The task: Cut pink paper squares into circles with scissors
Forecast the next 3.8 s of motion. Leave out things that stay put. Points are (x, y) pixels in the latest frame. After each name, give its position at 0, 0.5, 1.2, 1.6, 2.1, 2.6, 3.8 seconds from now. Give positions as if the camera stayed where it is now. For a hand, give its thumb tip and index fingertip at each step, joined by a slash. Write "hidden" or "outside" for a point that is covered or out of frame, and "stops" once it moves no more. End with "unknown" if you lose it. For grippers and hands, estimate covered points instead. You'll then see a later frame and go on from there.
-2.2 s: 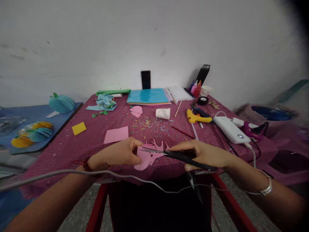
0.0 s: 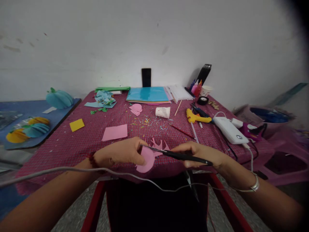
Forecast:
black-handled scissors: (174, 155) (172, 141) (180, 142) stops
pink paper circle: (146, 159) (137, 139) (139, 137) (138, 136) (139, 137) (136, 107) (136, 107)
pink paper circle template: hidden hidden hidden hidden (147, 128) (155, 124) (171, 119)
pink paper square: (115, 132) (115, 132) (115, 132) (115, 132) (115, 132) (115, 132) (152, 120)
left hand: (140, 162)/(149, 162) (140, 143)/(140, 141) (136, 130)/(139, 129) (133, 131)/(139, 127) (137, 129)/(136, 121) unknown
right hand: (183, 169)/(167, 156) (180, 148)/(171, 137) (135, 146)/(133, 132) (138, 142)/(132, 137) (148, 131)/(141, 131) (157, 127)/(153, 130) (166, 121)/(164, 122)

